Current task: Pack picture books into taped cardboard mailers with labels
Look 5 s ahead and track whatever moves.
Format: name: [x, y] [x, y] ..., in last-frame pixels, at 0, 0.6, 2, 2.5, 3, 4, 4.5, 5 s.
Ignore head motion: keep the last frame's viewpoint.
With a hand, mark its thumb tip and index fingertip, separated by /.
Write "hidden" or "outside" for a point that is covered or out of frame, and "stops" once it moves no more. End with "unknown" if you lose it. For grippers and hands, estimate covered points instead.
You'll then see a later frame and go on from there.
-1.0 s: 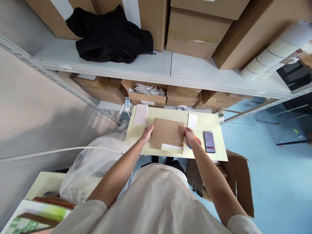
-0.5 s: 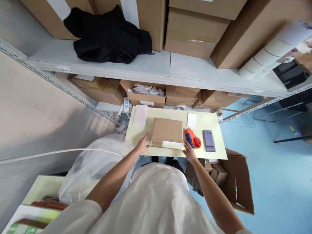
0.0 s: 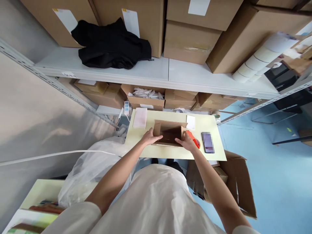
pink wrapped picture book: [140, 118] [140, 118] [140, 116] [169, 117] [169, 128] [167, 130] hidden hidden
orange and blue tape dispenser: [194, 139] [194, 139] [194, 139] [194, 139] [194, 139] [194, 139] [194, 139] [186, 133]
left hand: [160, 137]/[154, 131] [155, 134]/[155, 135] [139, 125]/[137, 122] [153, 117]/[158, 114] [160, 128]/[159, 120] [153, 136]/[149, 127] [159, 140]/[162, 129] [163, 140]/[165, 129]
right hand: [177, 139]/[183, 133] [183, 139]/[182, 137] [176, 141]/[186, 128] [175, 140]/[185, 127] [178, 138]/[187, 128] [181, 138]/[185, 127] [179, 138]/[178, 130] unknown

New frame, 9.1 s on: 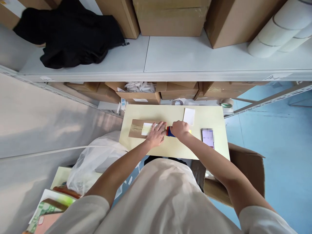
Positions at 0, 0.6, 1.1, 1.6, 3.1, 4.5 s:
small cardboard mailer box: [147, 129] [145, 134] [144, 133] [132, 136] [145, 133] [159, 128]
orange and blue tape dispenser: [173, 131] [177, 131] [173, 130] [184, 138] [181, 142] [188, 138]
left hand: [163, 141]/[168, 131] [163, 140]/[167, 128] [163, 140]/[168, 129] [147, 131]/[146, 120] [138, 132]/[138, 126] [187, 127]/[182, 130]
right hand: [172, 127]/[175, 128] [168, 127]/[169, 125] [167, 129]/[169, 126] [186, 141]/[188, 142] [163, 130]/[163, 129] [194, 144]/[194, 143]

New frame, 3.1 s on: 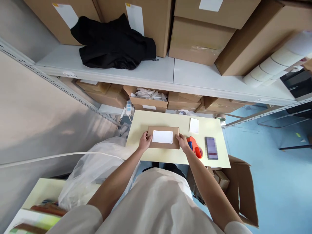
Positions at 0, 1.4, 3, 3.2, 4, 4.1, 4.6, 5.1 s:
small cardboard mailer box: [163, 137] [177, 133] hidden [166, 140] [174, 133] [174, 134] [171, 135] [170, 131]
orange and blue tape dispenser: [195, 147] [199, 144] [176, 165] [182, 154] [184, 132] [184, 139] [187, 146] [186, 137]
left hand: [151, 137]/[149, 132] [198, 134]/[193, 136] unknown
right hand: [177, 135]/[175, 135] [205, 149]/[203, 148] [183, 160]/[179, 163] [189, 150]/[183, 151] [186, 139]/[185, 129] [188, 146]/[186, 135] [187, 154]/[188, 143] [189, 145]/[186, 135]

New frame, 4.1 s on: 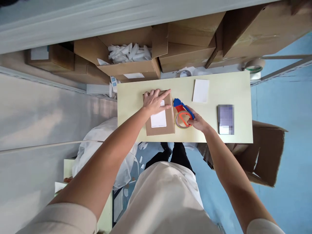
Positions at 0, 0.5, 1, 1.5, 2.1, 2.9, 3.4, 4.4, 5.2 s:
small cardboard mailer box: [159, 113] [157, 113] [151, 109] [156, 112] [155, 107] [150, 111] [151, 110] [152, 114] [150, 113]
orange and blue tape dispenser: [183, 113] [187, 122] [185, 110] [182, 115] [184, 131] [182, 105] [168, 146] outside outside
left hand: [169, 106]/[169, 89] [159, 106]/[148, 90] [168, 111]/[166, 94] [163, 108]/[152, 91] [165, 106]/[161, 89] [166, 110]/[162, 94] [167, 111]/[163, 94] [145, 122]/[136, 113] [140, 128]/[137, 120]
right hand: [189, 123]/[186, 107] [186, 133]/[190, 117] [189, 120]/[186, 107] [183, 124]/[186, 109] [185, 139]/[184, 124] [183, 110]/[179, 99] [175, 145]/[165, 136] outside [172, 130]/[174, 113]

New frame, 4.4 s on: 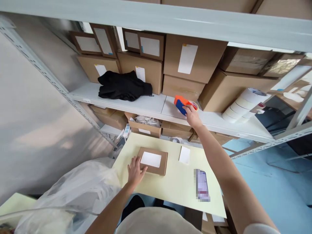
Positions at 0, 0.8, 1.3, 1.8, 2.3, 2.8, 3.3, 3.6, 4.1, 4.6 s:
small cardboard mailer box: [152, 161] [151, 160] [153, 168] [155, 167] [155, 164] stops
white adhesive label: [185, 155] [185, 155] [185, 155] [185, 155] [185, 155] [185, 155] [186, 153] [187, 148] [179, 139] [175, 143]
left hand: [144, 167]/[139, 158] [138, 170]/[137, 164] [140, 161]/[140, 166] [142, 162]/[142, 157] [152, 156]/[153, 150] [177, 155]/[176, 152] [181, 159]/[181, 154] [183, 151]/[183, 153] [183, 148]/[187, 150] [181, 148]/[181, 151]
right hand: [187, 114]/[181, 108] [161, 180]/[166, 166] [170, 169]/[171, 166] [170, 168]/[175, 163] [183, 168]/[182, 163] [184, 165]/[182, 159] [187, 163]/[185, 165] [185, 156]/[187, 151] [183, 150]/[182, 152] [184, 152]/[182, 153]

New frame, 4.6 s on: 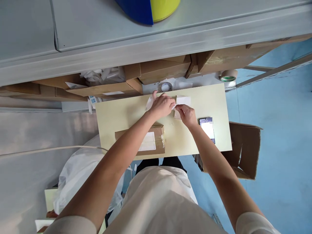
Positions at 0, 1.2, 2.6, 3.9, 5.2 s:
white adhesive label: [158, 101] [136, 189] outside [138, 178] [140, 187]
left hand: [173, 103]/[174, 108] [139, 177]/[142, 161] outside [71, 91]/[65, 78] [128, 174]/[130, 169]
right hand: [177, 109]/[175, 109] [150, 177]/[151, 164] outside [160, 189]/[164, 178] [163, 173]/[165, 167]

